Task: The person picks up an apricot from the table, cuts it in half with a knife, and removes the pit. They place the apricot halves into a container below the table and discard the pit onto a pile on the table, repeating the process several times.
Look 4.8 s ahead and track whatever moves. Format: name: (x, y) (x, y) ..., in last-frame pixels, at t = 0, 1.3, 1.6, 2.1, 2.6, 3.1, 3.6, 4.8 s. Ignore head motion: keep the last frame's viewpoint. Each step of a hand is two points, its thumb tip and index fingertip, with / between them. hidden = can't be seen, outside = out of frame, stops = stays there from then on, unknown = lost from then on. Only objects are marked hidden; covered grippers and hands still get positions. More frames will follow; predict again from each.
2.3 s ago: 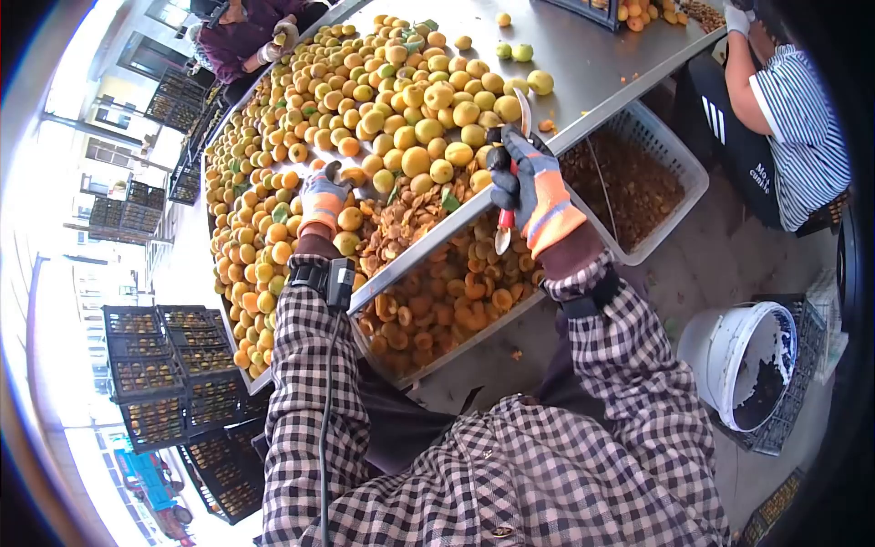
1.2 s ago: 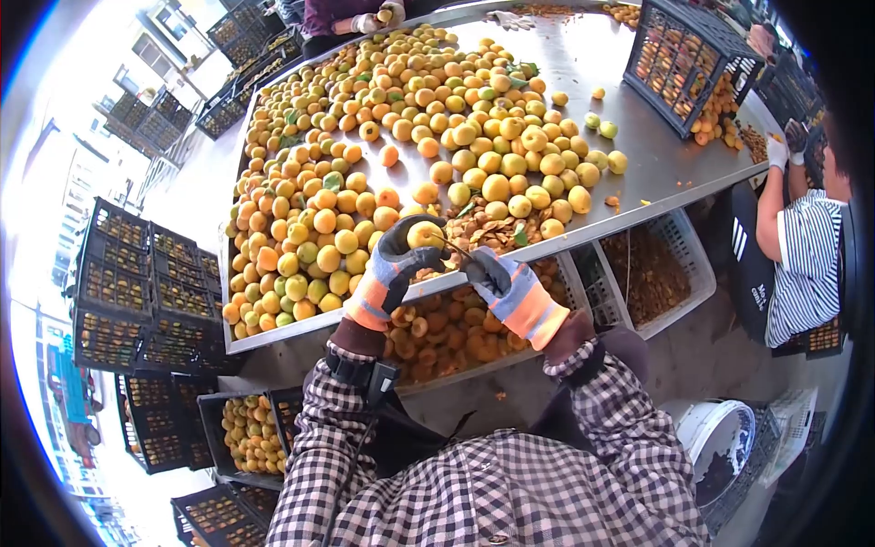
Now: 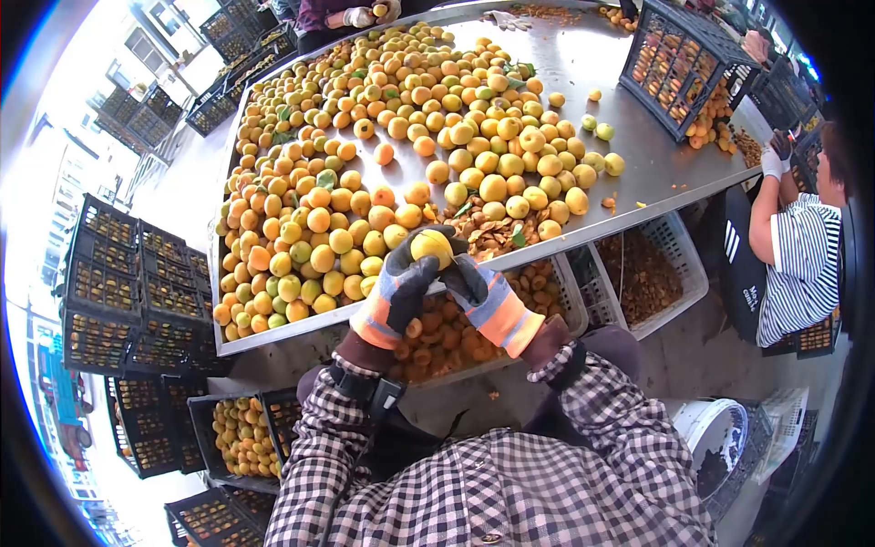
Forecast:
curved knife with red handle: (454, 265) (442, 263) (442, 260) (443, 261) (438, 260) (442, 273) (463, 274) (480, 218)
yellow apricot: (431, 249) (429, 243) (426, 242) (431, 245) (430, 248) (432, 262) (437, 267) (438, 260)
left hand: (434, 262)/(449, 232) (416, 239)/(441, 242) (415, 239)/(441, 241) (426, 245)/(435, 239) (440, 258)/(433, 230) (440, 273)/(435, 242) (431, 287)/(425, 243) (454, 271)/(452, 237)
right hand: (452, 287)/(447, 267) (432, 278)/(434, 262) (434, 274)/(444, 246) (433, 269)/(445, 217) (432, 275)/(432, 223) (430, 291)/(429, 254) (441, 293)/(441, 235) (458, 222)/(463, 213)

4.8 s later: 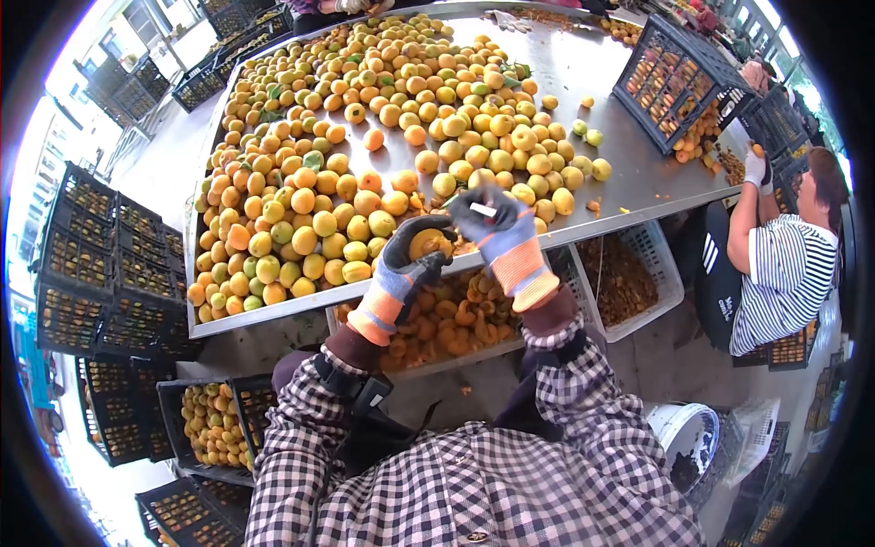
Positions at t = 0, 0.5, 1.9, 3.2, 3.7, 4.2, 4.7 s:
curved knife with red handle: (476, 206) (446, 219) (506, 164) (507, 193) (517, 180) (520, 172) (552, 184)
yellow apricot: (429, 246) (418, 229) (429, 243) (444, 246) (436, 230) (425, 231) hidden
left hand: (445, 258)/(444, 225) (419, 243)/(419, 196) (451, 255)/(445, 228) (465, 258)/(459, 232) (445, 233)/(445, 221) (434, 217)/(446, 206) (457, 306)/(472, 283)
right hand: (454, 210)/(459, 201) (423, 228)/(435, 219) (490, 152)/(471, 148) (498, 174)/(488, 182) (513, 162)/(500, 167) (504, 163)/(498, 164) (535, 176)/(527, 171)

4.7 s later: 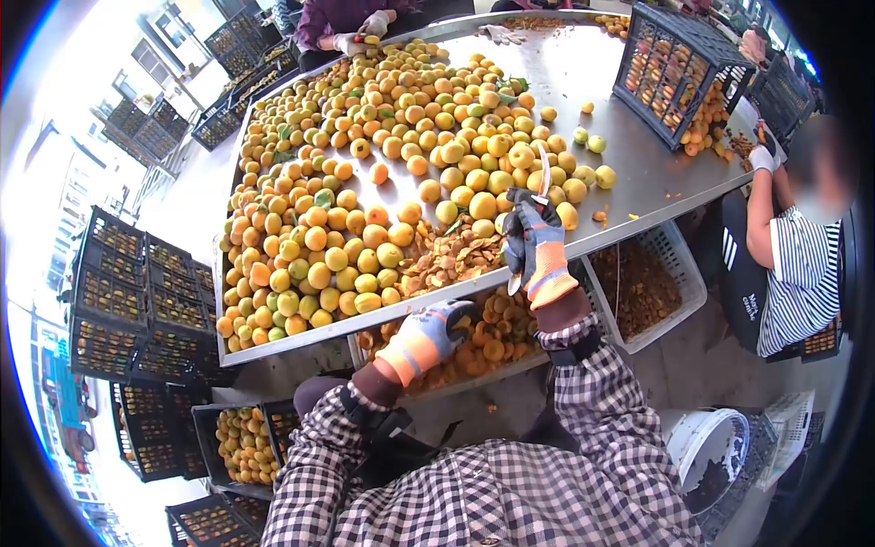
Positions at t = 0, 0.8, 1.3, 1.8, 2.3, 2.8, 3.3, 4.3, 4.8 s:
curved knife with red handle: (539, 204) (530, 208) (457, 243) (451, 265) (442, 274) (444, 269) (444, 278) (443, 268) (440, 266)
orange apricot: (379, 174) (386, 169) (400, 238) (397, 258) (397, 267) (401, 260) (408, 265) (416, 250) (420, 248)
left hand: (460, 329)/(473, 306) (392, 181)/(383, 163) (416, 250)/(414, 216) (416, 282)/(417, 240) (417, 293)/(417, 248) (421, 281)/(417, 237) (424, 288)/(425, 243) (418, 263)/(433, 240) (405, 247)/(439, 246)
right hand: (521, 198)/(513, 194) (512, 209)/(502, 206) (450, 270)/(449, 247) (453, 283)/(451, 268) (444, 295)/(440, 277) (442, 289)/(440, 274) (432, 296)/(427, 277) (435, 284)/(435, 266) (433, 285)/(433, 266)

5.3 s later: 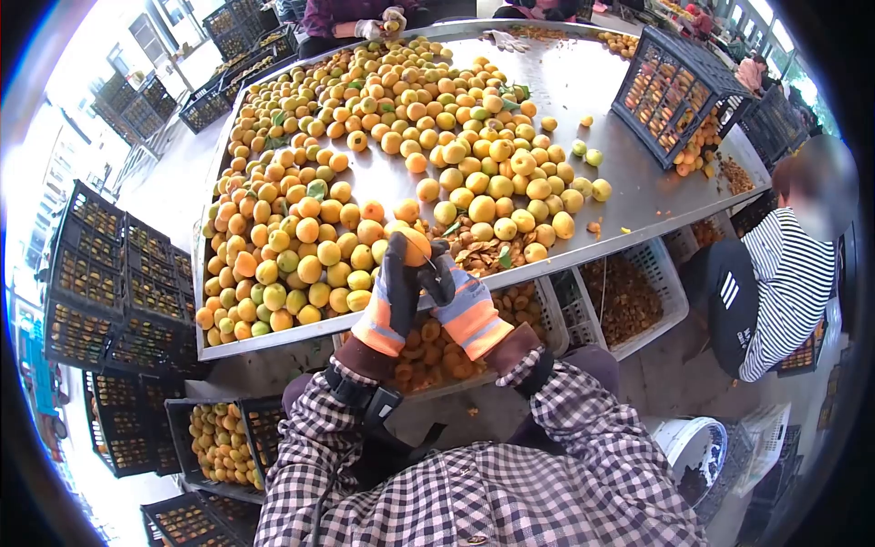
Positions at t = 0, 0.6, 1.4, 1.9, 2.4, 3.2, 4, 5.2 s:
curved knife with red handle: (433, 267) (438, 261) (540, 240) (529, 236) (520, 219) (438, 238) (499, 218) (539, 232)
orange apricot: (413, 248) (425, 250) (438, 270) (454, 283) (449, 277) (424, 281) (437, 287) hidden
left hand: (398, 236)/(441, 249) (438, 263)/(429, 237) (449, 281)/(454, 256) (472, 297)/(472, 271) (467, 286)/(461, 264) (417, 247)/(427, 256) (446, 272)/(460, 270) (430, 303)/(436, 297)
right hand: (420, 281)/(429, 264) (434, 281)/(436, 242) (511, 233)/(506, 227) (498, 219)/(490, 210) (509, 204)/(493, 203) (427, 259)/(421, 239) (477, 227)/(481, 215) (513, 237)/(515, 227)

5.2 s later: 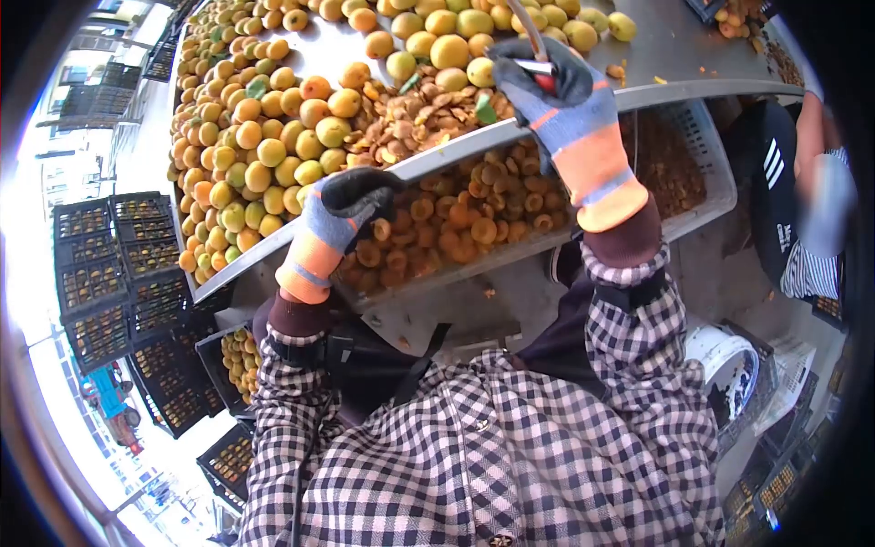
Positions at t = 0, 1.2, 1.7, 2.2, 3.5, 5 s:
curved knife with red handle: (539, 62) (403, 119) (389, 142) (392, 149) (375, 147) (365, 139)
yellow-orange apricot: (379, 44) (333, 121) (319, 142) (320, 149) (327, 139) (336, 132)
left hand: (388, 190)/(398, 180) (330, 148)/(349, 91) (336, 165)/(320, 117) (346, 180)/(332, 122) (307, 148)/(367, 115) (317, 150)/(336, 118)
right hand: (492, 71)/(496, 56) (410, 156)/(405, 120) (401, 170)/(390, 141) (399, 187)/(388, 154) (367, 182)/(358, 156) (347, 169)/(348, 102)

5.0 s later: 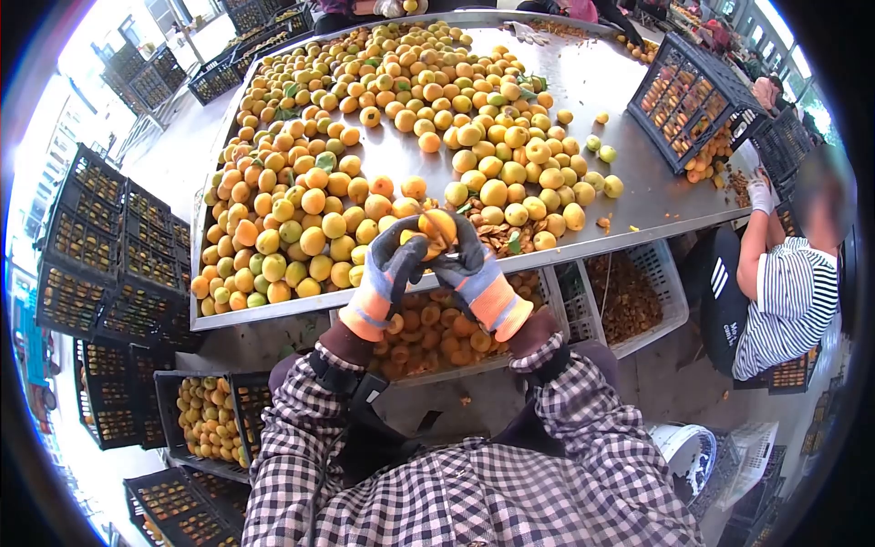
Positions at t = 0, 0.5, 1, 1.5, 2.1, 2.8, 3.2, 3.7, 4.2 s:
curved knife with red handle: (446, 243) (489, 239) (541, 217) (541, 196) (512, 187) (456, 190) (449, 194) (469, 191) (501, 191)
yellow-orange apricot: (429, 232) (417, 243) (436, 253) (453, 256) (448, 228) (421, 208) (413, 191) hidden hidden
left hand: (418, 240)/(427, 222) (420, 249)/(432, 223) (448, 264)/(455, 240) (468, 268)/(468, 244) (464, 238)/(460, 216) (423, 202)/(432, 198) (424, 188)/(431, 199) (421, 201)/(425, 210) (472, 277)/(480, 268)
right hand: (430, 260)/(439, 215) (470, 249)/(466, 216) (518, 207)/(510, 203) (519, 179)/(512, 167) (512, 164)/(499, 172) (432, 201)/(441, 189) (424, 208)/(438, 194) (461, 201)/(467, 194) (489, 193)/(494, 183)

